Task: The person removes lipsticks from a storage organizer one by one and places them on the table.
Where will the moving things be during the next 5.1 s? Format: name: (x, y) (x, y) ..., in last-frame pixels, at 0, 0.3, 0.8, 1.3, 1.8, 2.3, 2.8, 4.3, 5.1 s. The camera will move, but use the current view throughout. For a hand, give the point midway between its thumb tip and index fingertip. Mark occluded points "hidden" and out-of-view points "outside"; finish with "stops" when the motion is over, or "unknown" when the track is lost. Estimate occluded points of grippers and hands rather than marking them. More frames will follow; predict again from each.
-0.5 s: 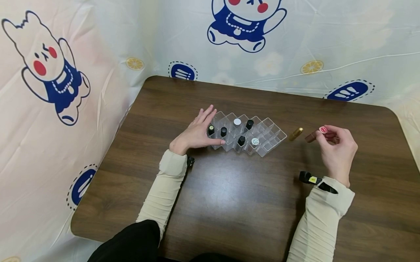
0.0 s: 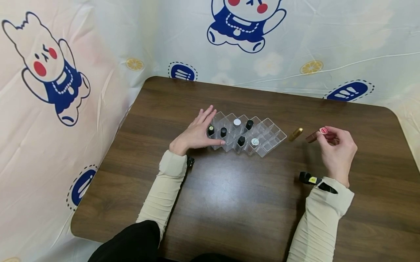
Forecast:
right hand: (317, 130) (316, 131) (314, 132) (313, 132) (312, 132) (312, 132) (313, 132) (320, 123) (279, 127)

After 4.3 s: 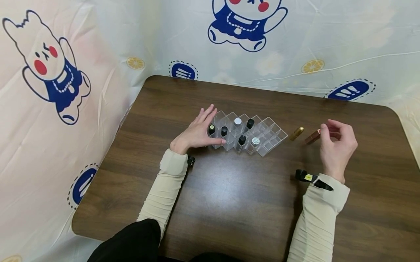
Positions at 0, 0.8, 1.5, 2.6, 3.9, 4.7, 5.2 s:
right hand: (321, 122) (280, 127) (253, 143) (249, 142) (250, 141) (250, 140) (253, 139)

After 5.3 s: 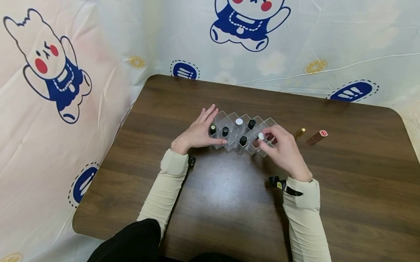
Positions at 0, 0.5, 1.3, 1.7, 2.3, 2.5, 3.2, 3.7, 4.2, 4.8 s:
pink lip gloss with silver cap: (258, 140) (259, 140) (261, 137) (263, 137) (264, 137) (265, 137) (270, 136) (278, 136) (289, 136) (299, 137)
right hand: (255, 139) (257, 136) (261, 134) (262, 133) (261, 134) (262, 135) (268, 134) (276, 134) (286, 134) (297, 133)

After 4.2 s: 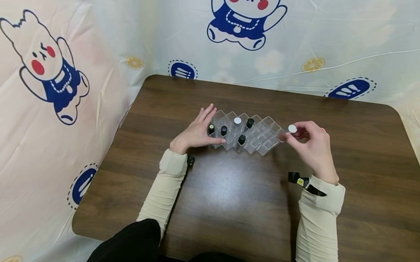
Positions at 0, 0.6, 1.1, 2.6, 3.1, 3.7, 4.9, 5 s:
pink lip gloss with silver cap: (287, 135) (297, 135) (307, 135) (333, 141) (335, 141) (335, 142) (332, 143) (332, 143)
right hand: (284, 132) (295, 132) (305, 131) (333, 138) stops

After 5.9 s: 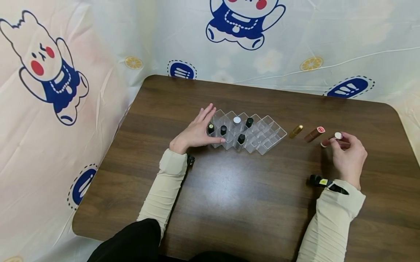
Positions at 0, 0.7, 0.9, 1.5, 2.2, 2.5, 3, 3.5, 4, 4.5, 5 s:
right hand: (331, 135) (334, 135) (338, 134) (334, 125) (311, 122) (296, 121) (262, 131) (242, 138) (236, 138) stops

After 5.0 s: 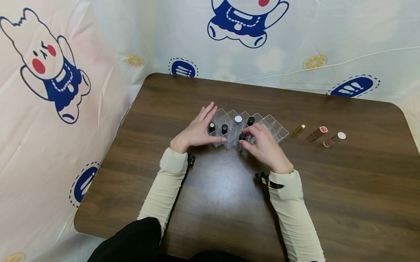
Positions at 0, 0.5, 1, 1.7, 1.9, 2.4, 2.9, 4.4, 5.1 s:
black lipstick: (242, 138) (242, 138) (242, 138) (244, 137) (245, 136) (245, 136) (247, 135) (252, 132) (254, 132)
right hand: (236, 137) (236, 137) (236, 137) (238, 135) (238, 135) (239, 133) (242, 131) (249, 128) (251, 128)

